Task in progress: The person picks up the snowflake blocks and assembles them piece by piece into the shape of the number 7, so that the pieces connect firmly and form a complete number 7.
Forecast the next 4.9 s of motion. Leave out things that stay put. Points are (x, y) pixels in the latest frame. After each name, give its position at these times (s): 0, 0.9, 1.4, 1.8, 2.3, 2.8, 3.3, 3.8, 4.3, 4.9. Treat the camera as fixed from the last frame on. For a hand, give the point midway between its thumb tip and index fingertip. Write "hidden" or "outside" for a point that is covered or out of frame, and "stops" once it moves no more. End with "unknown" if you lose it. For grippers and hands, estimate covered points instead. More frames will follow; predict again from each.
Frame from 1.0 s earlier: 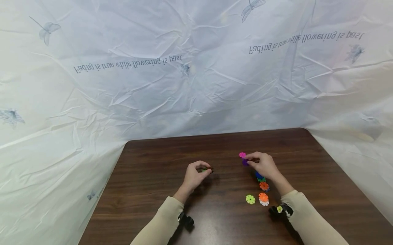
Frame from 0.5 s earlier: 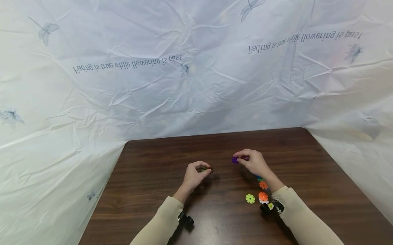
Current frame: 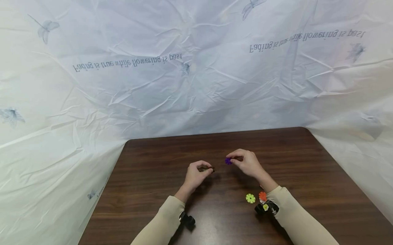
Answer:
dark purple snowflake block: (228, 161) (223, 164) stops
right hand: (230, 160) (224, 162) (224, 163) (223, 165) (223, 165) (222, 165) (223, 165) (228, 157) (235, 151) (242, 151)

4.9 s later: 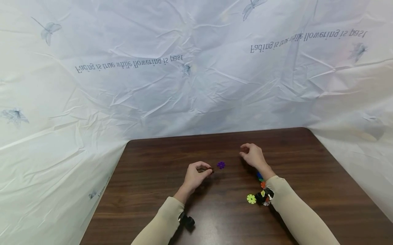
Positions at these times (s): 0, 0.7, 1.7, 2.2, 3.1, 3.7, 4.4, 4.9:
pink snowflake block: hidden (244, 155) (246, 155) (241, 154) (231, 158) (227, 161) stops
right hand: (243, 151) (244, 154) (245, 155) (243, 152) (233, 156) (229, 159) stops

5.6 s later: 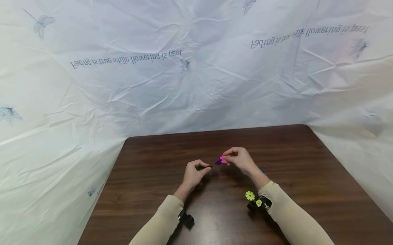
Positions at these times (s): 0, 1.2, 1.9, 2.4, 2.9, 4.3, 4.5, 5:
violet snowflake block: (246, 161) (246, 161) (246, 161) (246, 161) (246, 161) (244, 160) (242, 159) (235, 156)
right hand: (225, 157) (238, 150) (244, 152) (246, 155) (246, 160) (245, 158) (243, 156) (237, 155)

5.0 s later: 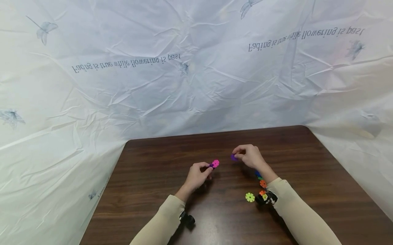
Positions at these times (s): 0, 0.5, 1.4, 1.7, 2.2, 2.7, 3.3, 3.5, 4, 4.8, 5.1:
violet snowflake block: (234, 157) (226, 156) (220, 158) stops
right hand: (236, 156) (228, 155) (222, 156) (222, 157) (222, 157) (221, 158) (221, 159) (222, 159) (225, 156) (240, 157) (244, 159)

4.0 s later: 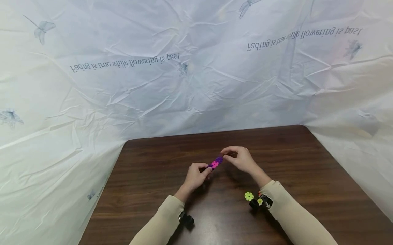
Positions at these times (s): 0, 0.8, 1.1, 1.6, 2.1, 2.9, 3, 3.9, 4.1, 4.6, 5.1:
blue snowflake block: (260, 173) (260, 173) (260, 173) (260, 173) (260, 173) (259, 171) (259, 171) (256, 170) (254, 169) (248, 163) (242, 160)
right hand: (224, 156) (239, 156) (243, 158) (254, 162) (256, 168) (259, 172) (259, 173) (256, 168) (255, 166) (250, 161) (242, 158)

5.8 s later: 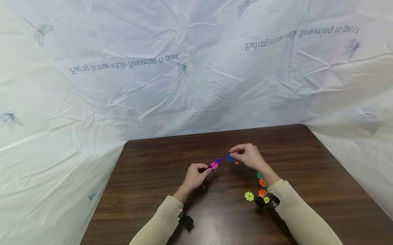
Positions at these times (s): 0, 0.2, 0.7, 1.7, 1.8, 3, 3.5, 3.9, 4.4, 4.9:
blue snowflake block: (230, 157) (228, 157) (224, 159) (224, 162) (224, 163) (223, 162) (220, 161) stops
right hand: (232, 156) (230, 155) (226, 157) (225, 160) (225, 160) (235, 154) (249, 157) (253, 161) (257, 168) (260, 172)

